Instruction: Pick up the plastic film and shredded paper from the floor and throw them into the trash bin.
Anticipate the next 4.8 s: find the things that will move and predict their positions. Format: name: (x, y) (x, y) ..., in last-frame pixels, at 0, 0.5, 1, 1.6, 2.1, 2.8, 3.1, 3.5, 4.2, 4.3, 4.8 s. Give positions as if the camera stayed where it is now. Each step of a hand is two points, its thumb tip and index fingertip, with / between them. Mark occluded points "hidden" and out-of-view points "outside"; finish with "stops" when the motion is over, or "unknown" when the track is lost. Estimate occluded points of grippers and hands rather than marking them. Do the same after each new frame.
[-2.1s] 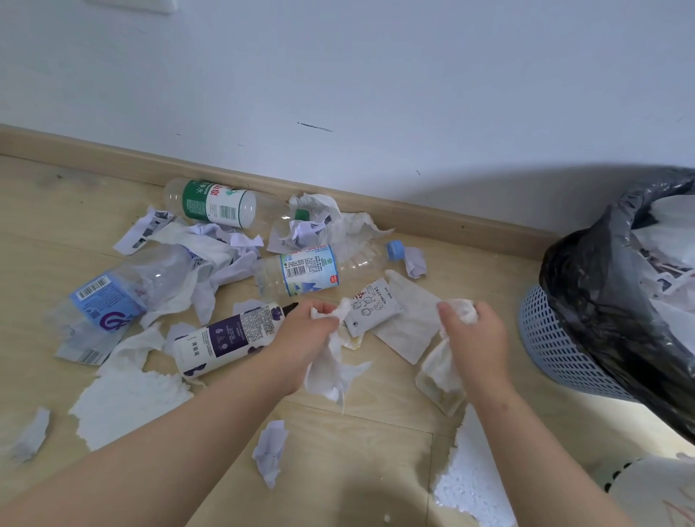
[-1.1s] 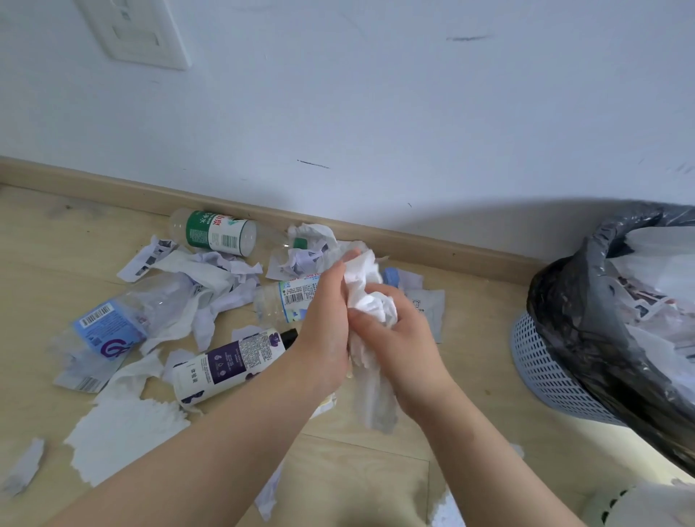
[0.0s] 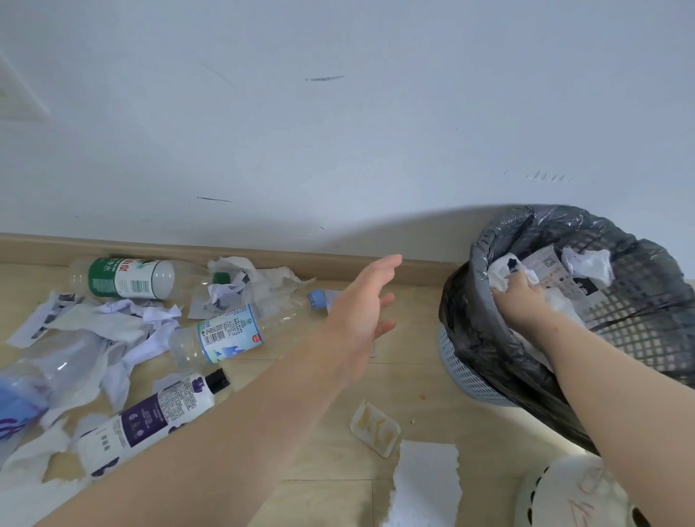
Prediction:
wad of white film and paper: (510, 274) (544, 266) (496, 311) stops
rectangular white foam piece: (426, 487) (426, 487) (426, 487) outside (342, 485) (284, 504) stops
small white sauce tray: hidden (248, 429) (248, 429) (248, 429) (248, 429) (248, 429) (254, 429) (246, 439) (229, 419) (232, 417) (248, 401)
small clear sauce tray: (376, 428) (376, 428) (376, 428) (376, 428) (376, 428) (320, 395) (322, 401) (325, 407) (284, 401) (284, 403) (262, 418)
small translucent sauce tray: (285, 383) (285, 383) (285, 383) (285, 383) (285, 383) (285, 383) (285, 383) (285, 383) (282, 381) (288, 391) (258, 408)
crumpled lilac paper scrap: outside outside outside outside (207, 489) (198, 496) (194, 499) (189, 503) stops
left hand: (394, 261)/(407, 248) (314, 275)/(335, 264) (239, 320)/(254, 310) outside/(251, 491) (212, 474)/(220, 449) (264, 436)/(274, 400) (256, 423)/(247, 392) (242, 421)/(239, 411) (225, 409)/(216, 410) (228, 406)/(223, 403) (246, 384)/(239, 390)
right hand: (494, 285)/(509, 281) (507, 256)/(505, 243) (504, 261)/(497, 257) (385, 444)/(391, 411) (363, 460)/(389, 414) (314, 403)/(326, 361) (311, 404)/(328, 366) (318, 403)/(330, 397) (287, 392)/(291, 383) (288, 392)/(293, 374) (263, 382)/(241, 392)

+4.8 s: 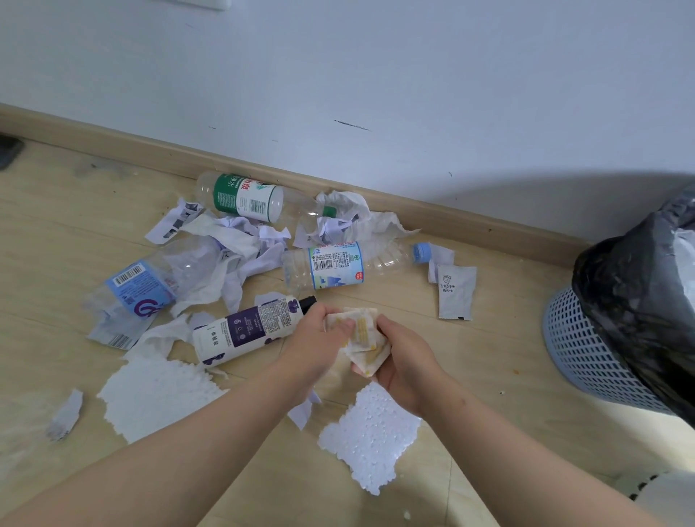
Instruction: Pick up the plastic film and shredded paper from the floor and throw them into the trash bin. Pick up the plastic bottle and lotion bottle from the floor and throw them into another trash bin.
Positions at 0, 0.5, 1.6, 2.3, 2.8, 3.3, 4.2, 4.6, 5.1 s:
white and purple lotion bottle: (247, 328) (247, 328) (247, 328) (255, 326) (278, 307) (260, 305) (319, 288) (315, 330) outside
clear bottle with blue cap: (349, 263) (349, 263) (349, 263) (349, 263) (349, 263) (349, 263) (379, 290) (397, 342) outside
rectangular white foam piece: (370, 435) (370, 435) (368, 433) (391, 388) (405, 381) stops
small white sauce tray: (353, 331) (457, 292) outside stops
small clear sauce tray: (368, 350) (539, 299) hidden hidden hidden hidden hidden hidden hidden
small translucent sauce tray: (364, 340) (469, 296) hidden hidden hidden hidden hidden hidden hidden
left hand: (352, 315)/(347, 320) (387, 282)/(388, 278) (336, 330)/(342, 331) (275, 347)/(279, 313) (302, 310)/(290, 291) (275, 259)/(273, 268) (335, 230)/(338, 238) (347, 261)/(345, 260) outside
right hand: (369, 318)/(349, 322) (472, 299)/(472, 290) (382, 412)/(386, 357) (390, 351)/(393, 309) (391, 324)/(388, 305) (398, 279)/(399, 234) (416, 275)/(431, 270) (428, 291)/(451, 293) outside

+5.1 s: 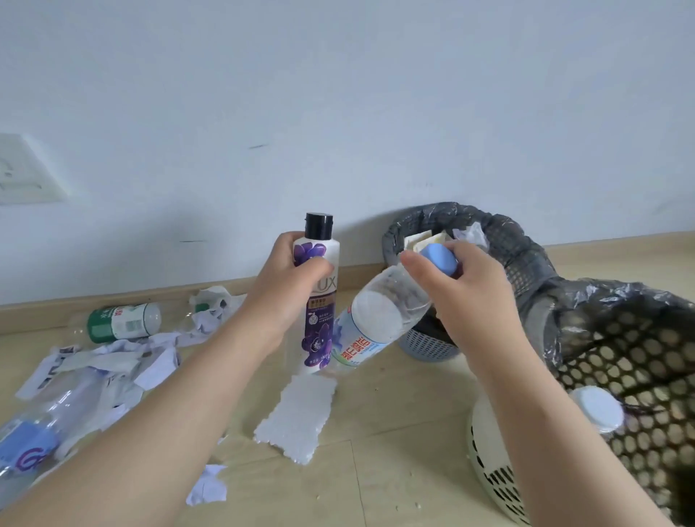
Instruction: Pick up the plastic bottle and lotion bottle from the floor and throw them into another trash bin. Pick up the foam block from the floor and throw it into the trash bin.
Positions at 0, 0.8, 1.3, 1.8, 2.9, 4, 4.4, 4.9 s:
white and purple lotion bottle: (315, 299) outside (650, 359) hidden hidden hidden hidden hidden
clear bottle with blue cap: (382, 311) outside (656, 426) (633, 429) (660, 453) hidden hidden hidden
rectangular white foam piece: (296, 416) (296, 416) (296, 416) (296, 416) (296, 416) (296, 416) (296, 416) (290, 430)
jagged white foam piece: hidden hidden hidden hidden hidden outside (112, 502) (158, 492)
crumpled lilac paper scrap: (207, 485) (207, 485) (207, 485) (207, 485) (207, 485) (207, 485) (213, 450) (201, 432)
left hand: (336, 255)/(328, 234) outside/(690, 253) (633, 353)/(618, 326) (571, 358)/(563, 359) (349, 281)/(361, 282) outside/(143, 498) (188, 474)/(183, 439) (182, 481)/(139, 448)
right hand: (404, 251)/(419, 268) outside (645, 406)/(649, 394) (618, 426)/(610, 395) (362, 279)/(364, 275) (179, 514)/(154, 474) (227, 457)/(213, 427) (290, 428)/(317, 368)

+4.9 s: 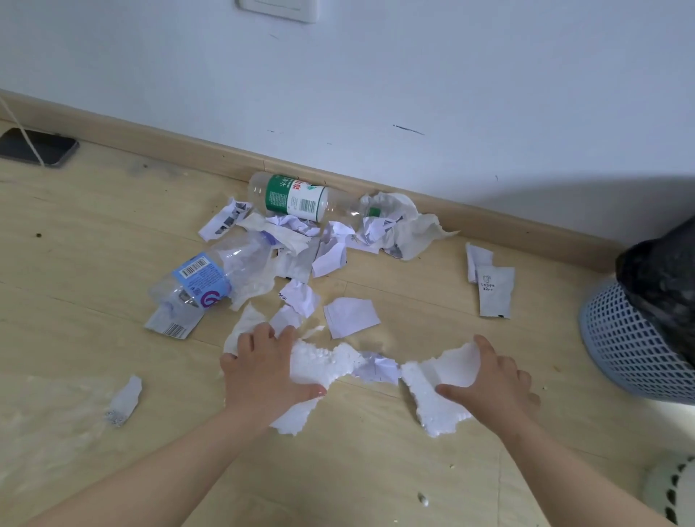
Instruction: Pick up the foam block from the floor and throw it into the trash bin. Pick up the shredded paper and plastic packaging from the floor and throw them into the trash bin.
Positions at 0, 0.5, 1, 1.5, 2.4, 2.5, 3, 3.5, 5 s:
rectangular white foam piece: (443, 389) (508, 329) (444, 287) outside outside outside outside outside hidden
jagged white foam piece: (304, 380) (338, 326) (401, 322) outside outside outside outside outside hidden
clear plastic film: (54, 429) (54, 429) hidden hidden hidden hidden hidden hidden (234, 369)
crumpled lilac paper scrap: (377, 368) (377, 368) hidden hidden hidden hidden hidden hidden (386, 354)
long white tissue strip: (243, 327) (243, 327) (243, 327) (243, 327) (243, 327) (243, 327) (243, 327) (243, 327) (338, 313)
left hand: (327, 383)/(292, 330) (332, 300)/(325, 301) (422, 267)/(377, 268) (601, 182)/(591, 192) (542, 241)/(544, 246) (533, 242)/(537, 247) (520, 257)/(530, 259) (478, 274)/(488, 277) (327, 358)/(327, 322)
right hand: (439, 384)/(483, 334) (526, 328)/(515, 325) (448, 309)/(438, 309) outside outside outside outside (626, 261)/(614, 249) (382, 356)/(373, 343)

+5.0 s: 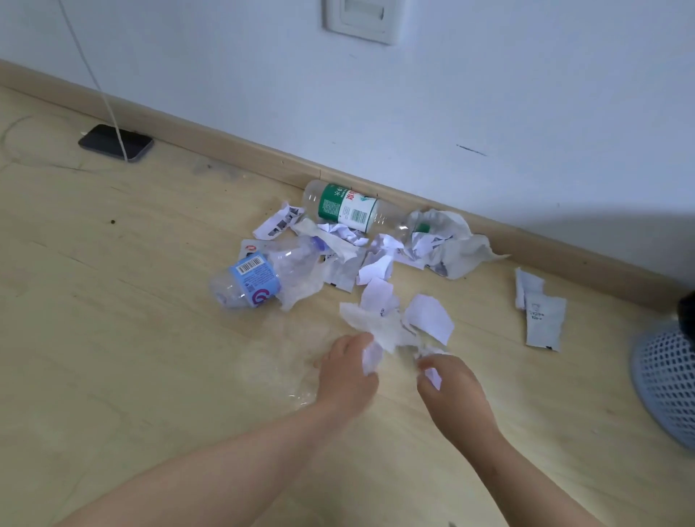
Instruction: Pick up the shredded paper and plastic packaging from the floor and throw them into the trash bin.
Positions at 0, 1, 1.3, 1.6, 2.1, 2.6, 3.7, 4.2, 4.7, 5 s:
clear bottle with blue and purple label: (266, 274) (266, 274) (266, 274) (266, 274) (293, 285) (299, 298) hidden (310, 362) stops
clear plastic film: (288, 367) (485, 363) (491, 381) (476, 391) (464, 402) (466, 409) (467, 414) (518, 434) (618, 498) outside
long white tissue strip: (378, 325) (609, 411) stops
large crumpled white tissue: (458, 246) (458, 246) (458, 246) (458, 246) (458, 246) (458, 246) (454, 247) (468, 320) stops
white plastic wrapper: hidden hidden hidden (303, 284) (360, 318) (371, 367) (395, 383) stops
folded white tissue: hidden hidden hidden hidden hidden hidden hidden (329, 345) (329, 345) (383, 339)
left hand: (366, 368)/(369, 332) (462, 301)/(471, 296) (387, 270)/(384, 246) (363, 321)/(355, 299) (389, 263)/(392, 232) (419, 335)/(432, 320) (447, 300)/(447, 273) (438, 340)/(453, 319) (407, 427)/(420, 359) (395, 329)/(404, 331)
right hand: (424, 373)/(414, 359) (487, 313)/(489, 266) (479, 336)/(482, 316) (465, 347)/(470, 332) (465, 363)/(465, 345) (462, 370)/(457, 353) (461, 375)/(451, 361) (505, 390)/(504, 376) (584, 441)/(571, 414) (570, 487)/(565, 480)

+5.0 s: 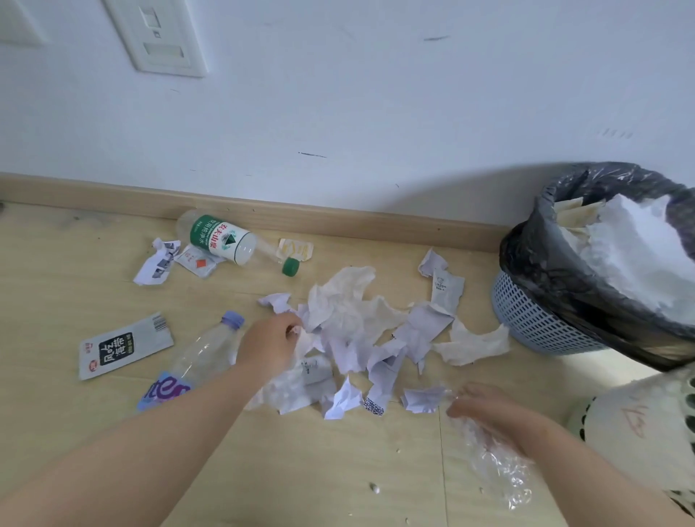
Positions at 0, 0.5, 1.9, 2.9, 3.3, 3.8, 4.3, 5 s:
green-label water bottle: (232, 241) (232, 241) (232, 241) (232, 241) (232, 241) (222, 221) (176, 210) (176, 210)
clear plastic film: (494, 454) (460, 381) (421, 380) (353, 320) (296, 335) (294, 342) (315, 350) (322, 366)
paper scrap with black print: (157, 262) (157, 262) (157, 262) (157, 262) (157, 262) (157, 262) (157, 262) (206, 296)
sachet with orange diamond: (199, 260) (199, 260) (199, 260) (199, 260) (199, 260) (194, 255) (214, 282) (244, 323)
white plastic wrapper: (302, 382) (302, 382) (316, 310) (343, 298) (305, 315) (302, 323) (326, 322) (332, 336)
folded white tissue: (295, 342) (261, 265) (237, 323) stops
left hand: (289, 327)/(300, 327) (254, 249)/(266, 250) (331, 309)/(325, 304) (340, 315)/(333, 300) (169, 285)/(180, 273) (241, 277)/(235, 248) (265, 321)/(265, 309) (208, 310)/(210, 305)
right hand: (451, 413)/(450, 409) (432, 333)/(428, 334) (395, 326)/(385, 331) (344, 291)/(342, 300) (294, 305)/(293, 302) (294, 316)/(291, 315) (315, 312)/(319, 317) (323, 326)/(327, 331)

